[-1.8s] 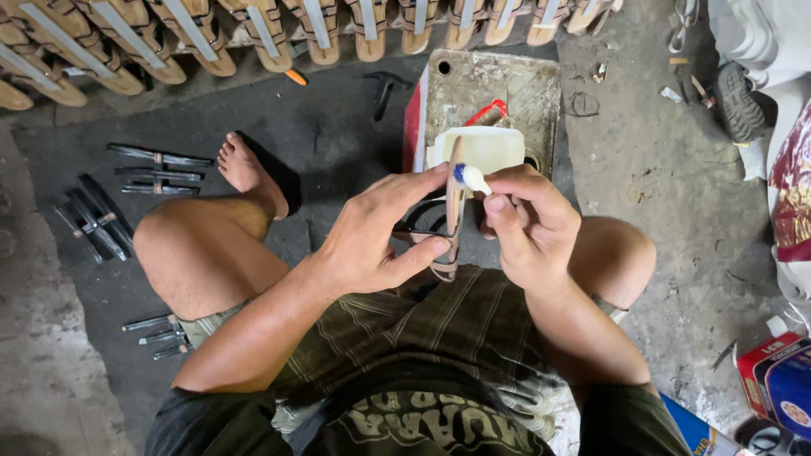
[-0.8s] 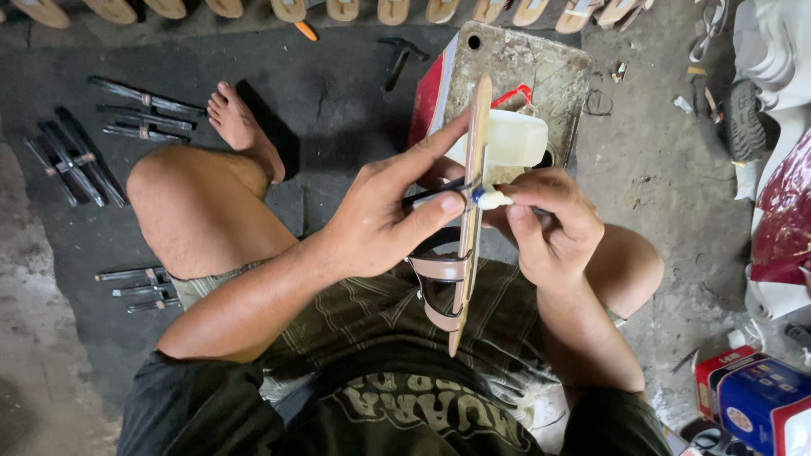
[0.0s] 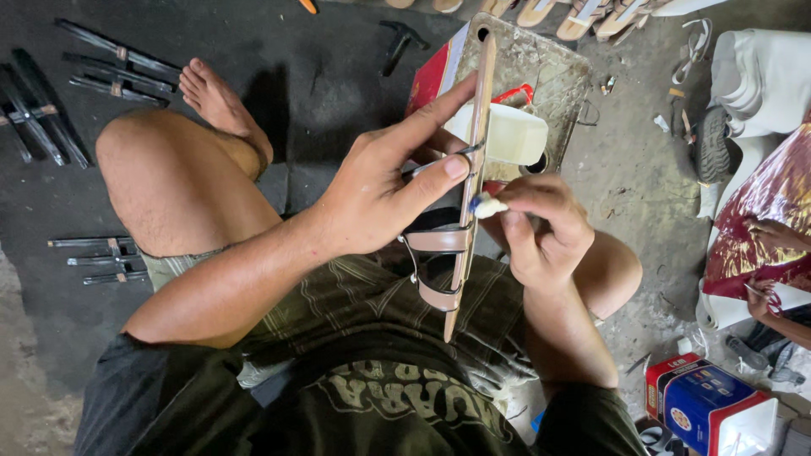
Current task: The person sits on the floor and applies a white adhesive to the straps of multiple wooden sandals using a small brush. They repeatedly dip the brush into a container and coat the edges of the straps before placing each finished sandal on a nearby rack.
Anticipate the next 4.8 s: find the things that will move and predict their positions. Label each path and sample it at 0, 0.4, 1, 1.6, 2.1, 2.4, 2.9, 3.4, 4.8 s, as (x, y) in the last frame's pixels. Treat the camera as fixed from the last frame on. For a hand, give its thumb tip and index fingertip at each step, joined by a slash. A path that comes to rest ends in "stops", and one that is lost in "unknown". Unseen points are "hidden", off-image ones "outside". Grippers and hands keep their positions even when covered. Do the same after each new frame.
wooden sandal with straps: (466, 190) (466, 184) (460, 171) (416, 172) (424, 152) (446, 160) (443, 156) (440, 156) (540, 118)
blue and white glue toothbrush: (514, 209) (514, 216) (518, 227) (557, 154) (559, 199) (503, 222) (485, 221) (489, 226) (621, 150)
left hand: (461, 168)/(463, 81) (458, 161)/(451, 78) (449, 146)/(444, 69) (411, 97)/(450, 102) (407, 82)/(431, 52) (432, 109)/(458, 77) (431, 102)/(444, 68) (422, 96)/(440, 66) (482, 192)/(521, 125)
right hand: (508, 205)/(510, 197) (510, 210)/(513, 203) (511, 216)/(515, 208) (536, 141)/(535, 134) (539, 186)/(537, 181) (497, 212)/(498, 202) (480, 217)/(485, 207) (484, 225)/(491, 216) (594, 147)/(607, 119)

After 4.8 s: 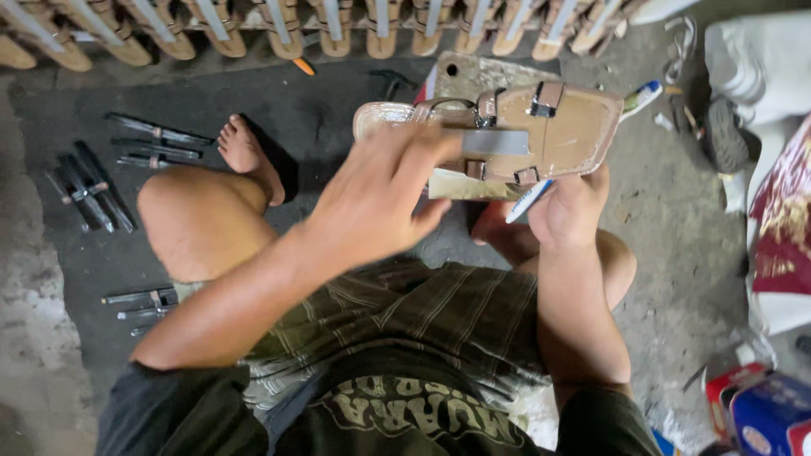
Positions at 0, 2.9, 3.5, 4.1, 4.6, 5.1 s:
blue and white glue toothbrush: (583, 152) (401, 113) (511, 229) (522, 186) (539, 201) (471, 235)
wooden sandal with straps: hidden outside (413, 153) (382, 223) (348, 177) (423, 186)
left hand: (443, 205)/(456, 142) outside (315, 125)/(355, 101) (312, 215)/(341, 170) (377, 221)/(316, 132) (430, 263)/(412, 214)
right hand: (556, 152)/(566, 126) (371, 112)/(369, 108) (461, 255)/(491, 242) (520, 181)/(518, 169) (533, 198)/(528, 186) (480, 247)/(476, 231)

